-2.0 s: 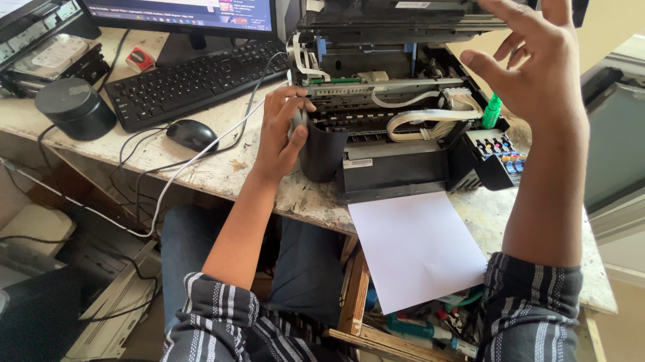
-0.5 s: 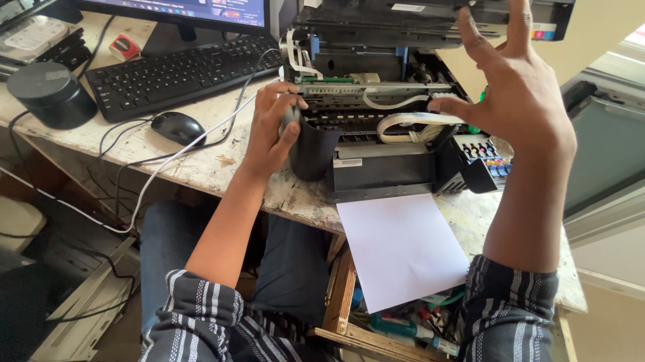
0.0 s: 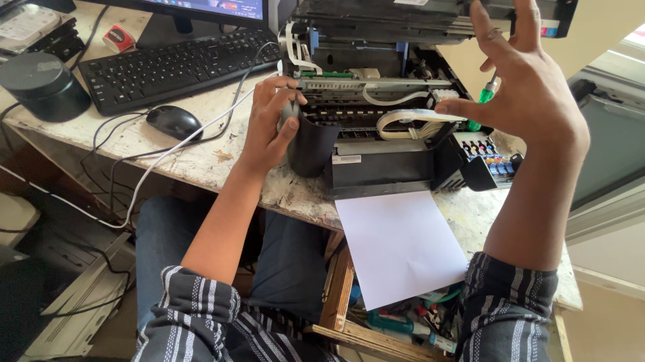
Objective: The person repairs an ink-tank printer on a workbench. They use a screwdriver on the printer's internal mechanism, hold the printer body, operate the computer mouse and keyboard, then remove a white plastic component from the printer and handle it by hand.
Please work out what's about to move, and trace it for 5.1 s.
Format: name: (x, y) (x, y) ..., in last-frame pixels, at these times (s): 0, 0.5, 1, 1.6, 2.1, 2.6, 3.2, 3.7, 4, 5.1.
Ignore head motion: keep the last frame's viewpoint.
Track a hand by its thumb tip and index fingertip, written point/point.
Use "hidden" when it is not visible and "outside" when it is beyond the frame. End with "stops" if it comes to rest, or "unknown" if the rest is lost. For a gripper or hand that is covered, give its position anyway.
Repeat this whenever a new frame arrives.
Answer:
right hand: (443, 112)/(471, 9) (442, 114)/(471, 9) (440, 114)/(472, 9) (431, 96)/(463, 6) (432, 93)/(459, 6) (443, 107)/outside (441, 103)/(476, 8) (433, 102)/(470, 7) (431, 93)/(469, 2) (429, 102)/(465, 9)

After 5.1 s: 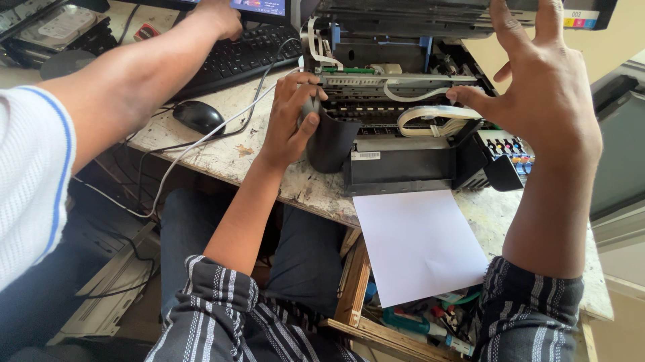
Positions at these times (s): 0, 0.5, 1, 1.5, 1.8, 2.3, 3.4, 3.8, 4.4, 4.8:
left hand: (316, 114)/(321, 97) (314, 113)/(321, 98) (315, 112)/(320, 96) (274, 109)/(258, 100) (229, 111)/(198, 95) (225, 118)/(196, 100) (231, 115)/(205, 99) stops
right hand: (454, 98)/outside (452, 97)/outside (445, 99)/outside (451, 99)/outside (449, 100)/(487, 14) (449, 99)/(487, 17) stops

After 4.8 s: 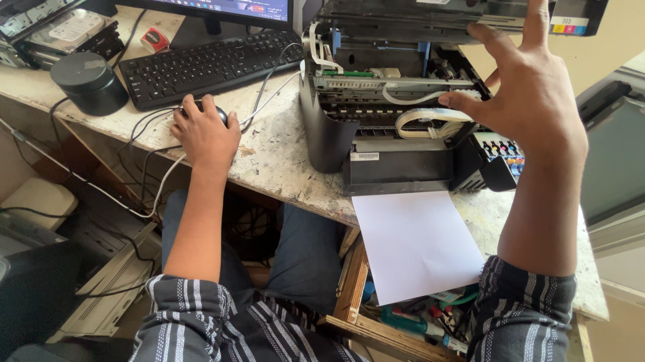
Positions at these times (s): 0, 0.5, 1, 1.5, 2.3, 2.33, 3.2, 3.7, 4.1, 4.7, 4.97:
left hand: (233, 117)/(207, 102) (234, 118)/(206, 103) (236, 115)/(203, 99) (237, 116)/(203, 100) (236, 115)/(205, 99) (236, 115)/(205, 99) (236, 116)/(208, 100) (253, 113)/(230, 91) (261, 117)/(251, 110) (259, 116)/(252, 117) (261, 119)/(254, 120)
right hand: (447, 101)/(480, 31) (447, 102)/(478, 30) (450, 104)/(480, 32) (449, 103)/(480, 33) (447, 104)/(478, 33) (447, 104)/(478, 32) (448, 105)/(479, 33) (451, 104)/(485, 30) (452, 106)/(508, 2) stops

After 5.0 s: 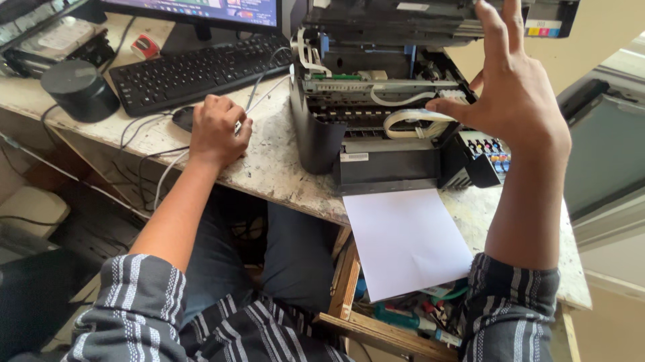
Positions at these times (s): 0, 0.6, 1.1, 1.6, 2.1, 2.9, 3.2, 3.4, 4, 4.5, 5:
right hand: (433, 111)/(483, 5) (434, 109)/(481, 4) (436, 110)/(474, 9) (431, 103)/(474, 2) (431, 94)/(475, 1) (432, 92)/(474, 5) (432, 94)/(474, 5) (432, 103)/(473, 8) (432, 113)/(477, 8) stops

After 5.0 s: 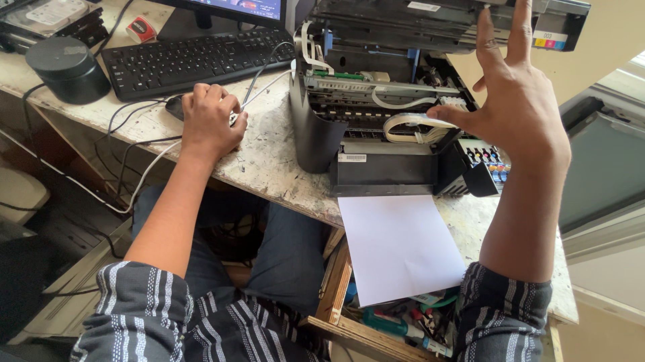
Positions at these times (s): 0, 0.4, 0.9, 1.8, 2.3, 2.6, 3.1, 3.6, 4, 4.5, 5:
black printer scanner lid: (450, 23) (448, 25) (448, 25) (448, 28) (448, 31) (447, 33) stops
right hand: (433, 116)/(485, 10) (429, 111)/(486, 7) (428, 103)/(483, 14) (431, 118)/(484, 8) (431, 119)/(483, 8) (430, 120)/(485, 10) (430, 113)/(486, 12) (431, 109)/(479, 14) (432, 106)/(478, 13) (429, 113)/(486, 12) (427, 120)/(491, 11)

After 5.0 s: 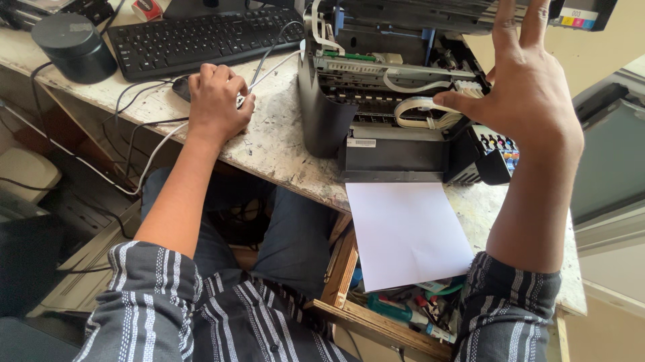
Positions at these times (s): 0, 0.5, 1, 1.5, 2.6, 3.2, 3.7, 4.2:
right hand: (440, 104)/outside (441, 105)/outside (441, 104)/outside (442, 104)/outside (445, 90)/outside (446, 95)/outside (451, 97)/outside (452, 90)/outside

